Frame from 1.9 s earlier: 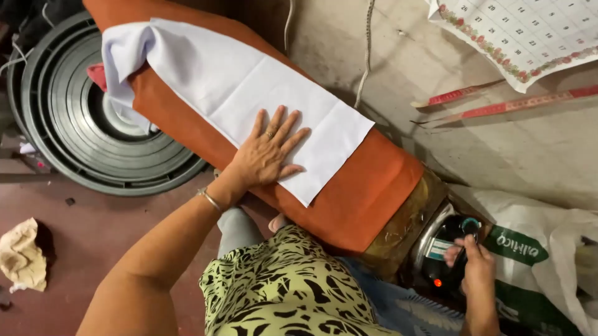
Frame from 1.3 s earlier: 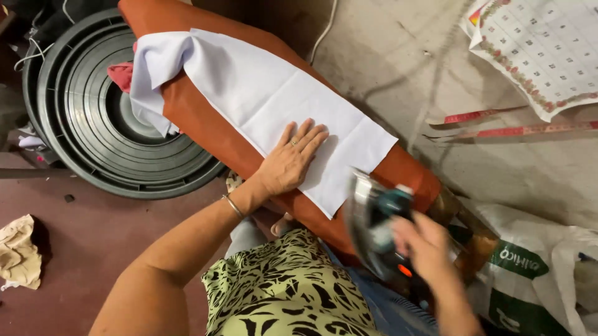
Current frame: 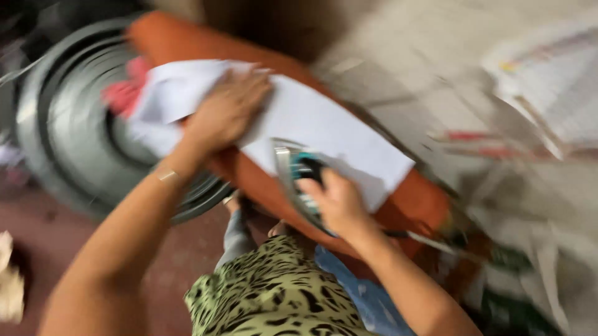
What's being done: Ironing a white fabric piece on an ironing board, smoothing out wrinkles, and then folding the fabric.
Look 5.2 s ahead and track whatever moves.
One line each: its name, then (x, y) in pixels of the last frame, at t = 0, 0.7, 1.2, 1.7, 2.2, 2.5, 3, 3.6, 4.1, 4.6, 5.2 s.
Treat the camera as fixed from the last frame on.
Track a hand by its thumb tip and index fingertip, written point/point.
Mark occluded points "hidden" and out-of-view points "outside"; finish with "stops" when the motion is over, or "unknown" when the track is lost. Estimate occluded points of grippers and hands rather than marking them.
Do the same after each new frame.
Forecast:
black and chrome electric iron: (304, 182) (335, 208) (347, 232) (349, 233) (320, 206) (328, 213) (300, 201) (291, 187) (271, 171) (339, 223) (303, 158)
left hand: (252, 108)/(271, 84) (330, 204)/(317, 196) (340, 224)/(325, 207) (350, 214)/(343, 176) (263, 154)/(260, 122) (247, 138)/(249, 107) (234, 120)/(239, 96) (235, 118)/(240, 94) (216, 117)/(228, 92) (300, 147)/(287, 110) (263, 115)/(252, 75)
right hand: (304, 181)/(317, 190) (459, 256)/(461, 260) (474, 224)/(474, 226) (356, 228)/(369, 190) (313, 201)/(320, 172) (328, 218)/(330, 192) (290, 200)/(299, 166) (280, 190)/(292, 160) (261, 166)/(272, 142) (338, 233)/(341, 203) (296, 148)/(311, 132)

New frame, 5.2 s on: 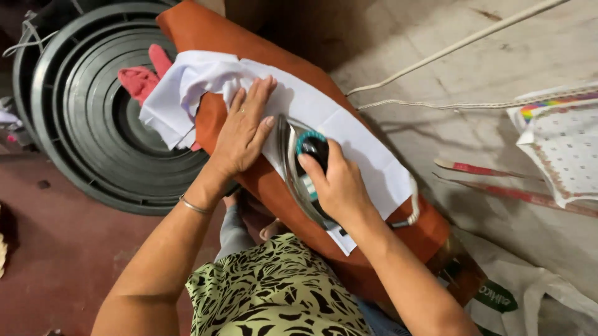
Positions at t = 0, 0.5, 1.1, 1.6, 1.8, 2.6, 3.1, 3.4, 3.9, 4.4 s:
black and chrome electric iron: (306, 168) (381, 206) (325, 200) (332, 214) (333, 216) (341, 224) (378, 284) (392, 291) (444, 307) (449, 293)
white fabric piece: (294, 112) (294, 112) (294, 112) (284, 130) (292, 134) (220, 120) (320, 176) (330, 183) stops
left hand: (274, 119)/(269, 79) (300, 144)/(309, 115) (264, 153)/(274, 131) (155, 112)/(150, 81) (165, 103)/(168, 91) outside (322, 172)/(357, 161) (263, 181)/(278, 175) (264, 191)/(279, 178) (263, 180)/(278, 165)
right hand: (302, 157)/(317, 143) (393, 182)/(397, 185) (324, 189)/(330, 187) (334, 211)/(335, 210) (334, 213)/(336, 213) (342, 212)/(345, 214) (381, 270)/(380, 274) (402, 284)/(398, 281) (467, 297)/(461, 311) (479, 283)/(474, 288)

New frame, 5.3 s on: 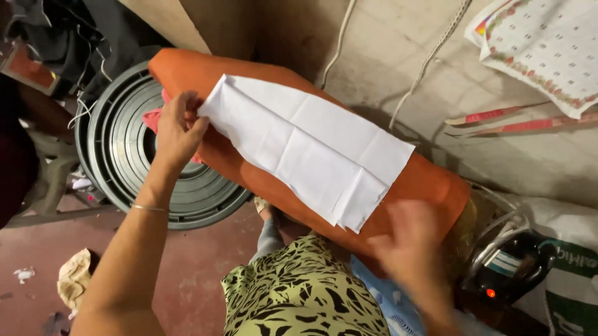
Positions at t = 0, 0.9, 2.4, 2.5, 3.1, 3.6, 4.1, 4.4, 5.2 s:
white fabric piece: (304, 147) (308, 140) (329, 156) (319, 149) (303, 147) (297, 142) (299, 145) (311, 154) (313, 155)
left hand: (202, 121)/(199, 98) (218, 129)/(215, 100) (211, 125)/(214, 115) (198, 101)/(201, 104) (321, 223)/(334, 212) (352, 235)/(364, 222) (349, 260)/(370, 227) (361, 246)/(376, 228) (289, 169)/(279, 125)
right hand: (375, 240)/(397, 205) (408, 146)/(412, 142) (415, 214)/(435, 203) (405, 208)/(422, 195) (419, 177)/(422, 172) (405, 167)/(410, 169) (418, 168)/(421, 169) (422, 175)/(427, 172) (420, 180)/(424, 182)

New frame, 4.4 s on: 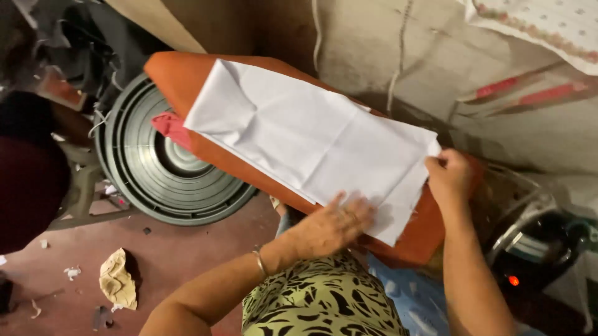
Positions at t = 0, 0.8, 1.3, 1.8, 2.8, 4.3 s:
left hand: (361, 235)/(376, 217) (286, 161)/(274, 118) (318, 139)/(308, 100) (320, 140)/(311, 101) (298, 182)/(288, 180) (345, 154)/(349, 141)
right hand: (431, 159)/(437, 155) (431, 165)/(435, 166) (410, 181)/(419, 174) (407, 174)/(410, 170) (411, 187)/(416, 185) (414, 192)/(414, 198)

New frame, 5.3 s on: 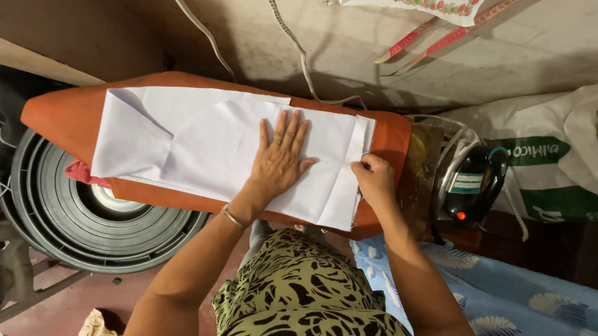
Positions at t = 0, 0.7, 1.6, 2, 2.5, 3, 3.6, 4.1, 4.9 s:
black and chrome electric iron: (470, 181) (470, 181) (470, 181) (470, 181) (470, 181) (470, 181) (465, 183) (406, 168) (261, 184)
left hand: (318, 161)/(307, 122) (354, 190)/(351, 152) (329, 230)/(328, 225) (280, 163)/(265, 124) (243, 170)/(204, 142) (262, 170)/(234, 136) (270, 170)/(247, 134) (276, 169)/(248, 134) (239, 180)/(209, 156)
right hand: (355, 169)/(357, 174) (357, 160)/(359, 161) (297, 174)/(295, 138) (296, 174)/(294, 137) (296, 174)/(294, 138) (291, 175)/(289, 139) (475, 174)/(472, 180) (426, 158)/(431, 169) (264, 171)/(293, 186)

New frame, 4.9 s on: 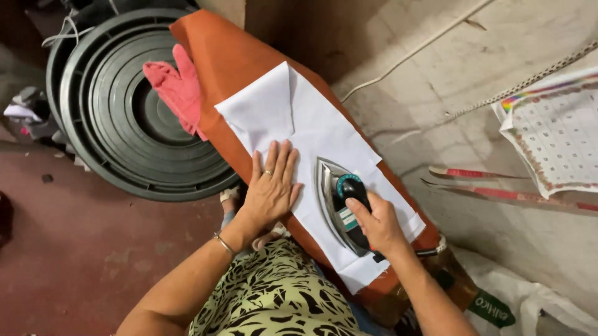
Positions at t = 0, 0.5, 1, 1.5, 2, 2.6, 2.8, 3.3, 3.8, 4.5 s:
black and chrome electric iron: (345, 205) (313, 209) (346, 207) (376, 219) (377, 212) (397, 211) (428, 231) (432, 260) (350, 204) (319, 209)
left hand: (303, 185)/(295, 150) (277, 180)/(272, 145) (282, 172)/(273, 139) (305, 175)/(321, 147) (315, 173)/(310, 140) (320, 174)/(311, 137) (320, 173)/(309, 134) (324, 169)/(309, 131) (287, 154)/(293, 124) (261, 138)/(258, 107)
right hand: (348, 196)/(359, 223) (303, 207)/(324, 219) (330, 184)/(338, 197) (370, 193)/(382, 184) (367, 188)/(381, 164) (380, 183)/(398, 164) (407, 203)/(424, 185) (426, 236)/(440, 219) (327, 178)/(339, 145) (312, 211)/(318, 176)

